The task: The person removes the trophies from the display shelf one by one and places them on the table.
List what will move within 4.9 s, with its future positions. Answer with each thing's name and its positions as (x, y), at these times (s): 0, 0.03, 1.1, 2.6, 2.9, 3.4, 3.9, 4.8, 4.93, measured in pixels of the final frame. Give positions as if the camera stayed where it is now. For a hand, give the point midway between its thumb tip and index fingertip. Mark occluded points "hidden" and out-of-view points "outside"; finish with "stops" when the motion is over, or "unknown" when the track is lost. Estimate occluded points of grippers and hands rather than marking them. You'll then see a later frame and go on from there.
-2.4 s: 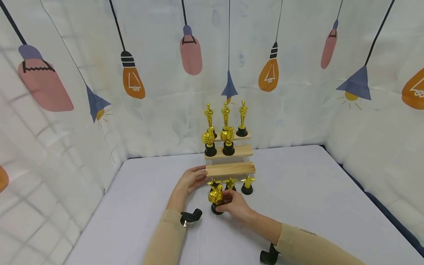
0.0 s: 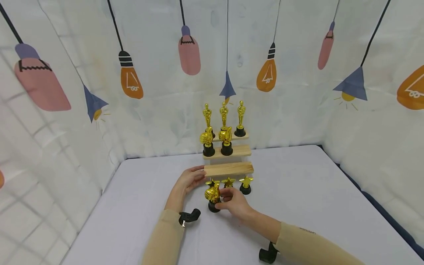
gold thumbs-up trophy: (226, 141) (226, 141) (226, 141) (226, 141) (226, 141) (225, 142) (227, 143) (231, 150) (232, 152)
right hand: (211, 201) (211, 201) (230, 155) (223, 144) (222, 144) (222, 145) (223, 145) (227, 155) (228, 157)

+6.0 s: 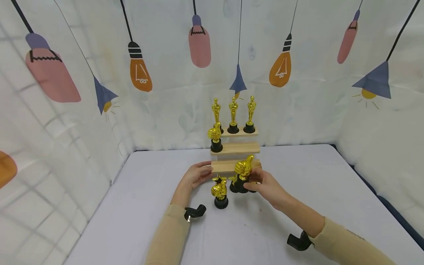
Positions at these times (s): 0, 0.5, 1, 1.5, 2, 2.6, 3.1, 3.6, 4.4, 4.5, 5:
gold thumbs-up trophy: (243, 174) (244, 182) (241, 190) (239, 191) stops
right hand: (239, 180) (238, 189) (236, 197) (236, 199) (233, 199) (231, 200) (240, 197) (243, 169) (229, 150) (227, 149) (220, 143)

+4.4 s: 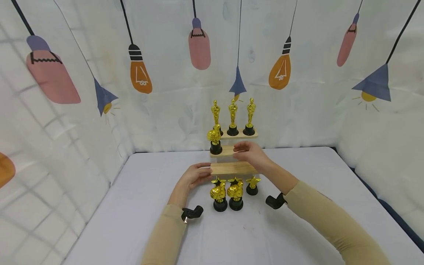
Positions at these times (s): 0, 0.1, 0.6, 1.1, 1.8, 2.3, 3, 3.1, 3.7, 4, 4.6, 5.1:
gold thumbs-up trophy: (215, 140) (215, 140) (215, 140) (215, 139) (216, 140) (220, 142) (229, 143) (229, 143) (240, 149) (248, 154) (257, 166) (261, 177)
right hand: (228, 151) (226, 151) (219, 145) (212, 144) (210, 144) (215, 145) (222, 147) (223, 147) (235, 153) (242, 159) (252, 172) (256, 182)

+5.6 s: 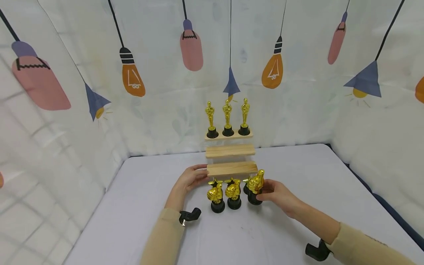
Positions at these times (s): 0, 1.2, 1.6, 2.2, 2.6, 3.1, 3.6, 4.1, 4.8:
right hand: (251, 194) (247, 201) (254, 195) (258, 164) (253, 145) (250, 134) (245, 128) (243, 125) (239, 125)

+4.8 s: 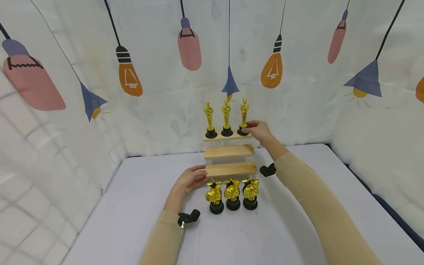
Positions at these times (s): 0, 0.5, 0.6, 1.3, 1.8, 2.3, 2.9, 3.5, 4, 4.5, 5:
gold statuette trophy: (244, 117) (245, 118) (246, 118) (251, 121) (253, 126) (254, 133) (255, 143) (250, 157) (245, 166) (239, 176) (234, 187)
right hand: (238, 125) (240, 126) (241, 126) (245, 131) (247, 136) (247, 144) (248, 156) (242, 170) (237, 179) (233, 190) (228, 201)

